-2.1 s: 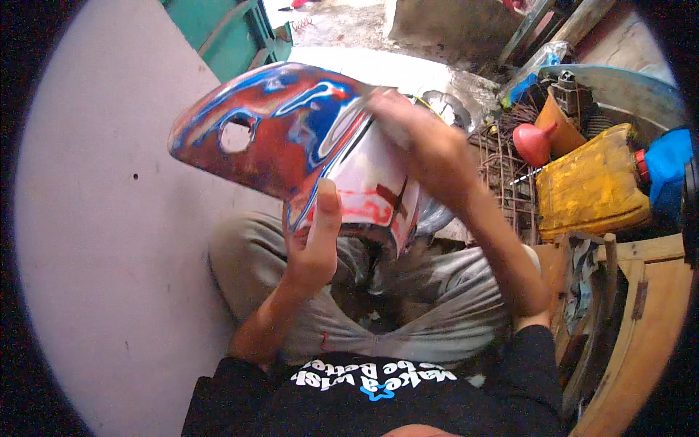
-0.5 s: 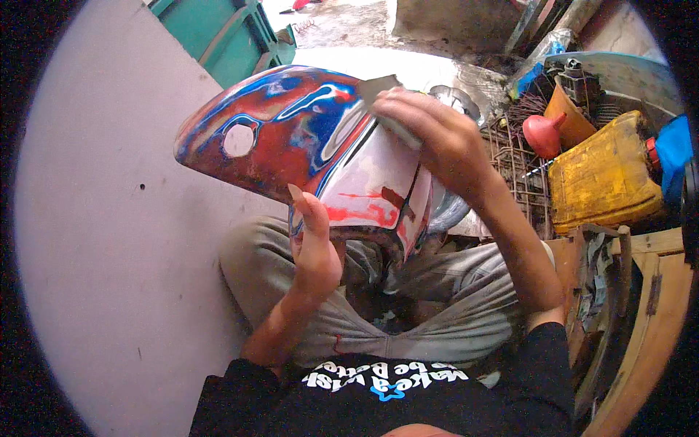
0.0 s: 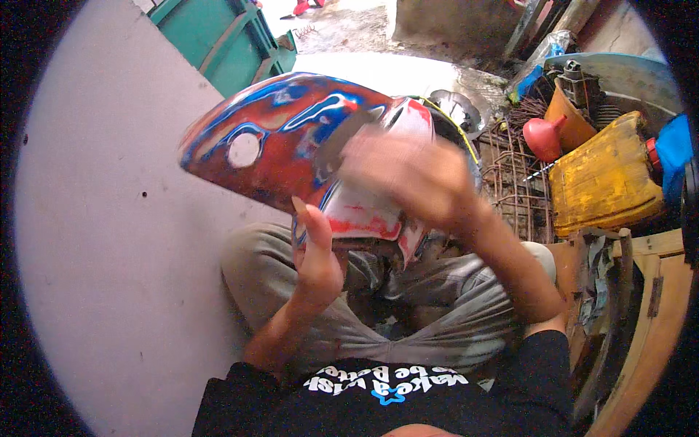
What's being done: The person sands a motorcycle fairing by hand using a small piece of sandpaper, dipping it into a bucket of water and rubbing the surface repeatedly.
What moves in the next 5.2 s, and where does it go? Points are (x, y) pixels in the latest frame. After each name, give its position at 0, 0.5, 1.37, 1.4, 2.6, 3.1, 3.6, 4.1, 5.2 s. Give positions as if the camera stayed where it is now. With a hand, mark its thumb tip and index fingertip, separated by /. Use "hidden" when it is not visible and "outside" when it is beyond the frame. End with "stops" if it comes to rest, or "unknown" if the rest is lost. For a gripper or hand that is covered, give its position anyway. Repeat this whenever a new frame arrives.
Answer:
small piece of gray sandpaper: (347, 147) (326, 186) (331, 187) (347, 156) (374, 126) (392, 99) (360, 131) (434, 117) (418, 99)
left hand: (298, 205)/(327, 190) (292, 210)/(317, 191) (308, 209)/(328, 188) (317, 213)/(328, 188) (296, 207)/(321, 186) (291, 209)/(324, 187) (282, 199)/(321, 174) (278, 192)/(308, 174) (297, 186)/(291, 163)
right hand: (386, 175)/(366, 152) (373, 198)/(349, 176) (379, 199)/(352, 184) (390, 174)/(366, 156) (389, 169)/(373, 144) (400, 145)/(377, 117) (391, 158)/(370, 131) (429, 112)/(430, 109) (415, 104)/(413, 100)

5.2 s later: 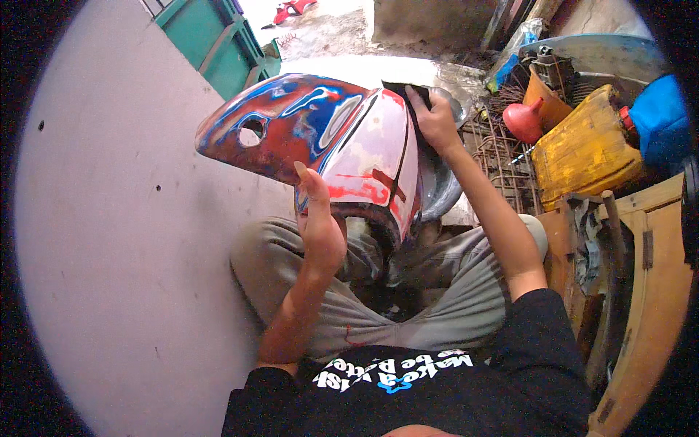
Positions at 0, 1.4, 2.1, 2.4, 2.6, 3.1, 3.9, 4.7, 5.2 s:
small piece of gray sandpaper: (405, 94) (376, 89) (336, 136) (341, 128) (379, 89) (358, 109) (324, 165) (350, 130) (372, 99)
left hand: (305, 173)/(295, 157) (290, 187)/(304, 167) (325, 181)/(324, 163) (308, 176)/(314, 159) (304, 179)/(324, 160) (309, 179)/(330, 163) (297, 190)/(313, 167) (317, 187)/(335, 169) (290, 157)/(323, 137)
right hand: (403, 99)/(401, 96) (383, 127)/(363, 105) (371, 156)/(350, 138) (378, 147)/(355, 125) (387, 132)/(367, 107) (387, 136)/(365, 116) (373, 167)/(348, 151) (378, 165)/(357, 144) (383, 139)/(363, 117)

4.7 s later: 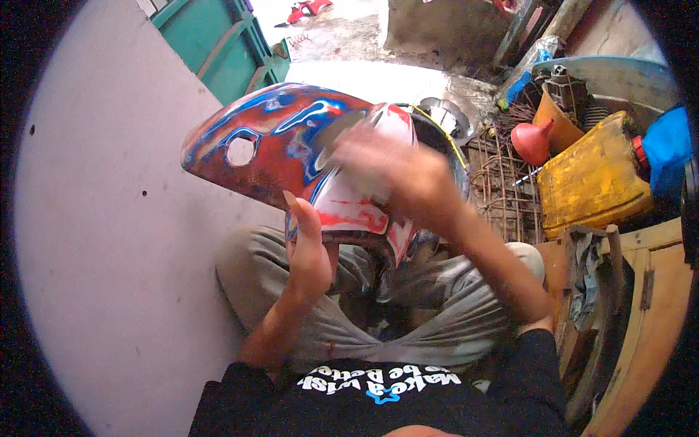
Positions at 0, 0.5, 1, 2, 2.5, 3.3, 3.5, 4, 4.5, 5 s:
red, blue and white motorcycle fairing: (333, 166) (331, 158) (359, 137) (375, 167) (351, 169) (374, 179) (374, 181) (353, 173) (338, 175) (329, 171)
small piece of gray sandpaper: (341, 144) (368, 111) (432, 116) (347, 169) (329, 193) (432, 113) (433, 115) (361, 143) (346, 157) (360, 154)
left hand: (302, 203)/(325, 182) (276, 169)/(314, 148) (261, 121)/(304, 104) (306, 121)/(341, 118) (291, 127)/(332, 114) (248, 170)/(335, 120) (291, 165)/(348, 141) (286, 152)/(323, 133) (277, 148)/(317, 124) (240, 143)/(279, 120)
right hand: (368, 184)/(347, 161) (377, 154)/(358, 129) (422, 114)/(413, 113) (386, 177)/(363, 155) (371, 184)/(343, 160) (442, 117)/(421, 125) (444, 120)/(423, 128) (402, 162)/(380, 132) (395, 169)/(369, 145) (399, 176)/(367, 155)

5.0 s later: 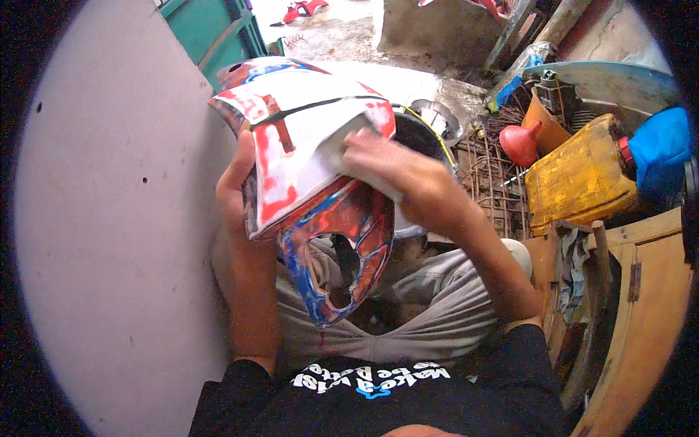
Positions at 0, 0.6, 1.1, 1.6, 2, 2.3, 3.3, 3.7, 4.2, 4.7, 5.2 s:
small piece of gray sandpaper: (347, 147) (343, 149) (337, 160) (337, 157) (364, 128) (384, 105) (358, 130) (379, 114) (397, 107) (395, 105) (369, 127)
left hand: (232, 135)/(270, 113) (246, 136)/(283, 117) (225, 136)/(274, 109) (229, 139)/(273, 116) (214, 144)/(266, 108) (227, 138)/(275, 108) (231, 142)/(271, 112) (220, 142)/(269, 113) (223, 142)/(270, 111) (223, 142)/(269, 112) (223, 144)/(264, 114)
right hand: (385, 169)/(355, 148) (390, 161)/(365, 143) (388, 165)/(360, 145) (386, 172)/(358, 151) (400, 155)/(372, 133) (404, 143)/(378, 120) (398, 150)/(371, 128) (401, 154)/(378, 130) (407, 149)/(387, 126) (409, 150)/(389, 128) (398, 156)/(377, 130)

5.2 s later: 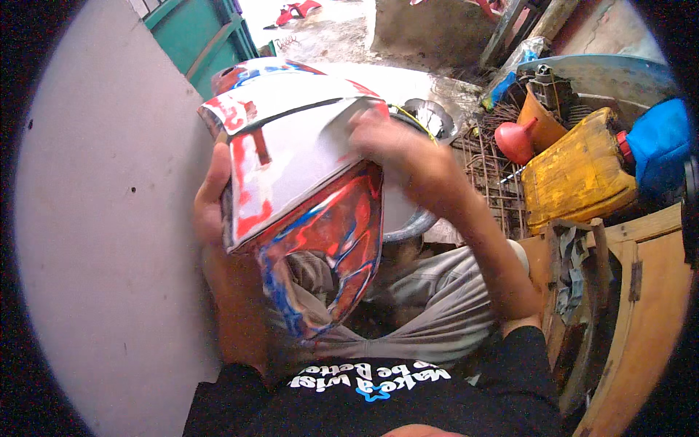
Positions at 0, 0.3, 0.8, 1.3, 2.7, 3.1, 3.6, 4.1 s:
red, blue and white motorcycle fairing: (301, 175) (305, 176) (303, 180) (289, 181) (336, 187) (340, 168) (311, 147) (296, 156)
small piece of gray sandpaper: (349, 131) (373, 108) (350, 125) (318, 164) (368, 118) (342, 129) (382, 146) (353, 153)
left hand: (207, 153)/(247, 122) (210, 152)/(255, 125) (209, 152)/(254, 122) (204, 156)/(248, 125) (276, 136)/(294, 132) (286, 135)/(326, 118) (291, 141)/(342, 131) (285, 166)/(345, 150)
right hand: (380, 160)/(358, 134) (387, 152)/(369, 127) (382, 153)/(357, 128) (378, 172)/(354, 148) (392, 141)/(375, 117) (368, 159)/(349, 131) (374, 181)/(381, 147) (384, 187)/(365, 160)

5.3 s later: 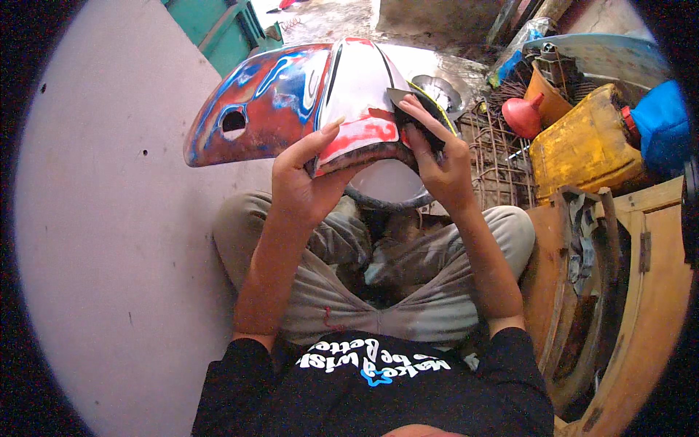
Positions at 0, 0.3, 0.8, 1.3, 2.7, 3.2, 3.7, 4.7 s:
red, blue and white motorcycle fairing: (322, 109) (335, 114) (297, 108) (311, 116) (316, 117) (318, 117) (311, 119) (311, 118)
small piece of gray sandpaper: (413, 109) (417, 114) (351, 109) (370, 108) (358, 151) (359, 139) (415, 106) (413, 152)
left hand: (321, 126)/(350, 114) (311, 103)/(362, 95) (282, 115)/(337, 97) (285, 132)/(341, 117) (317, 145)/(337, 129) (315, 133)/(326, 121) (301, 139)/(307, 129) (306, 136)/(309, 123)
right hand: (409, 134)/(404, 104) (412, 122)/(402, 101) (379, 138)/(361, 107) (379, 158)/(375, 119) (378, 179)/(355, 155) (385, 167)/(365, 139) (415, 102)/(411, 98) (407, 151)/(408, 139)

